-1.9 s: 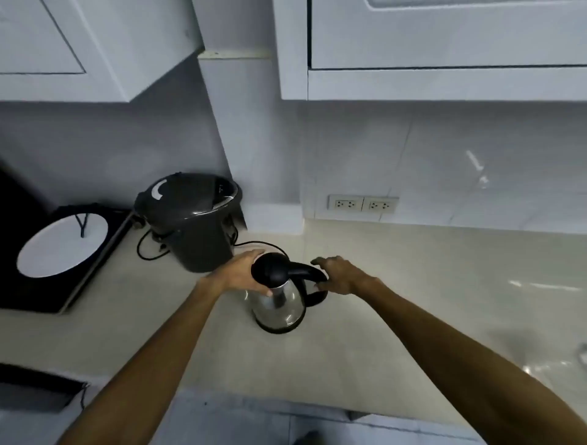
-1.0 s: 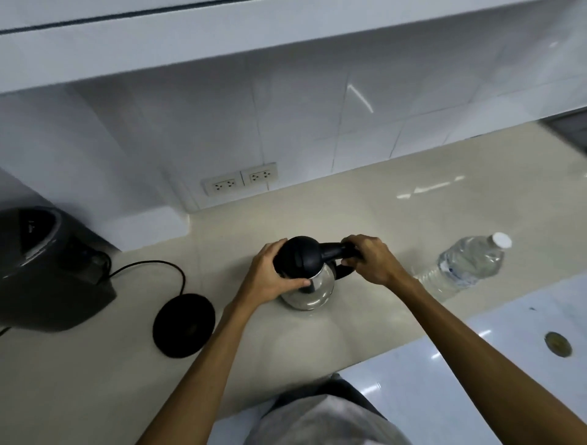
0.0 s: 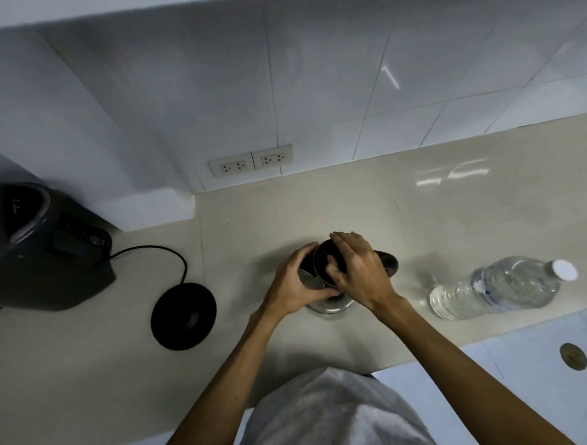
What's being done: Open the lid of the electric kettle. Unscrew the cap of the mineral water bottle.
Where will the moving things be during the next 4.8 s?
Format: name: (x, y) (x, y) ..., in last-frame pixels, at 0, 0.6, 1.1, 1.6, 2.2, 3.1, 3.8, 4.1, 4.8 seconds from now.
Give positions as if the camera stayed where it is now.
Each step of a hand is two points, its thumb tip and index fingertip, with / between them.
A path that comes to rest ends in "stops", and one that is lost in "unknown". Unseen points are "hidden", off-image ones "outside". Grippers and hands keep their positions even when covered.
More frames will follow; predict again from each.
white bottle cap: (563, 271) (563, 271) (563, 271) (568, 269) (574, 268) (586, 274) (507, 323) (477, 332) (494, 336)
left hand: (338, 292)/(317, 247) (338, 289)/(313, 246) (338, 290)/(309, 242) (495, 319)/(456, 268) (543, 297)/(511, 256) (543, 296)/(512, 256) (555, 301)/(510, 255) (545, 300)/(505, 256) (485, 298)/(454, 275)
right hand: (332, 259)/(336, 239) (376, 233)/(375, 210) (404, 232)/(411, 211) (535, 242)/(536, 241) (562, 276)/(563, 266) (572, 276)/(548, 266) (502, 336)/(500, 317) (469, 340)/(475, 332) (529, 325)/(516, 268)

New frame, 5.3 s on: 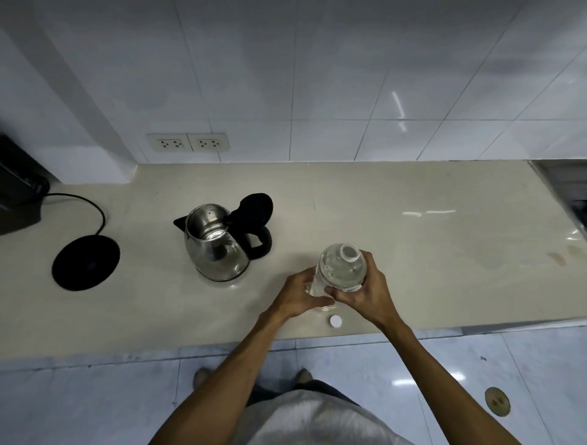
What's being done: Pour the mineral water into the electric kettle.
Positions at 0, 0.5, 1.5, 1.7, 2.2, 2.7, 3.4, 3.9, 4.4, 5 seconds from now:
clear plastic water bottle: (338, 273) (243, 275) (199, 306) (207, 312) (206, 315) (211, 314) stops
left hand: (333, 303)/(327, 277) (241, 305)/(242, 267) (187, 319)/(217, 328) (201, 324)/(211, 338) (197, 319)/(217, 333) (203, 320)/(219, 339) (206, 325)/(219, 350) (201, 324)/(215, 350) (201, 321)/(212, 349) (206, 323)/(216, 348)
right hand: (327, 291)/(348, 252) (227, 292)/(253, 249) (179, 264)/(215, 253) (185, 262)/(214, 259) (193, 256)/(204, 265) (196, 255)/(205, 268) (202, 256)/(209, 268) (195, 257)/(212, 268) stops

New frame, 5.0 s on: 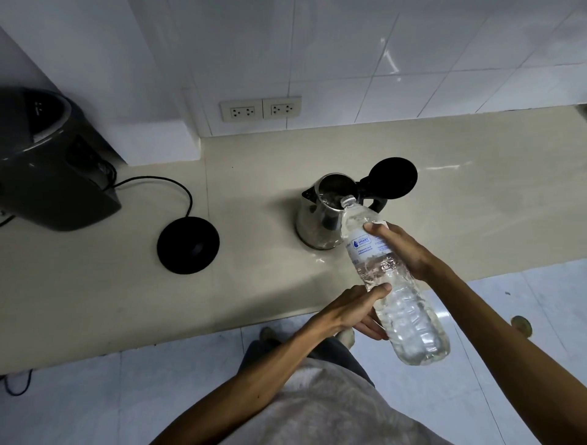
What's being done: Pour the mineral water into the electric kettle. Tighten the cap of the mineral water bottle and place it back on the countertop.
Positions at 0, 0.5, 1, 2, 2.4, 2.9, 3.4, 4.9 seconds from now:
clear plastic water bottle: (393, 281) (401, 278) (401, 272) (459, 213) (460, 218) (453, 221) (437, 220) (463, 215)
white bottle cap: hidden hidden hidden (444, 273) (444, 273) (444, 273) (444, 273) (511, 184)
left hand: (390, 286)/(390, 308) (401, 282)/(398, 303) (414, 283)/(398, 294) (467, 245)/(437, 219) (450, 242)/(449, 221) (443, 245)/(445, 226) (450, 243)/(431, 220) (504, 216)/(475, 182)
right hand: (365, 225)/(359, 235) (369, 221)/(361, 233) (374, 223)/(367, 227) (488, 209)/(487, 169) (482, 235)/(496, 190) (472, 236)/(486, 196) (444, 275)/(443, 261) (503, 187)/(522, 179)

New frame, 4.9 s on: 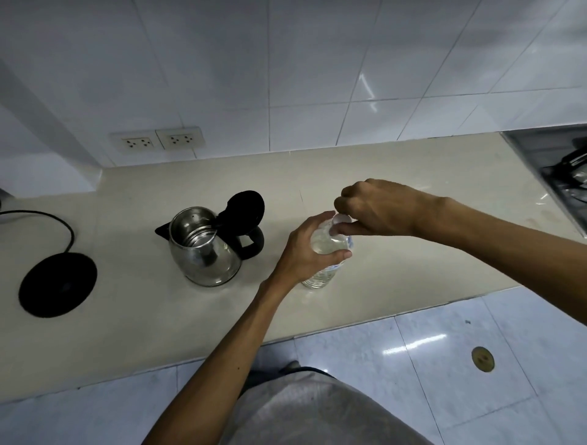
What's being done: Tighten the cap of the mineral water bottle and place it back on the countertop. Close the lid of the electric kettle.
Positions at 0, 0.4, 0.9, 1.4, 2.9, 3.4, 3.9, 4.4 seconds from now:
clear plastic water bottle: (327, 250) (326, 252) (324, 256) (345, 259) stops
left hand: (351, 254)/(334, 216) (352, 254)/(334, 218) (350, 252)/(333, 219) (243, 270)/(232, 233) (184, 257)/(180, 221) (187, 260)/(179, 220) (187, 262)/(180, 216) (173, 259)/(165, 212)
right hand: (334, 223)/(359, 215) (332, 220)/(357, 210) (328, 214)/(360, 226) (264, 216)/(303, 203) (165, 228)/(180, 215) (168, 222)/(181, 206) (248, 211)/(240, 230) (231, 200)/(221, 221)

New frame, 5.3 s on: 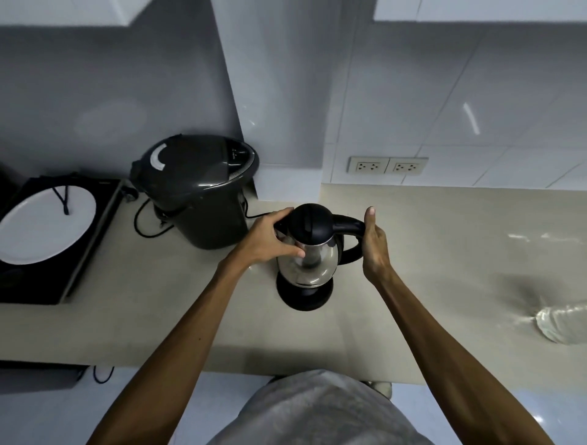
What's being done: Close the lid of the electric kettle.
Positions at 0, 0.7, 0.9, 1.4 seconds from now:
steel electric kettle with black hinged lid: (309, 250) (302, 269) (305, 271) (304, 275)
left hand: (303, 257)/(299, 212) (296, 278)/(291, 232) (299, 283)/(294, 237) (311, 274)/(299, 229)
right hand: (369, 207)/(343, 227) (362, 232)/(339, 250) (366, 236)/(343, 255) (371, 250)/(365, 246)

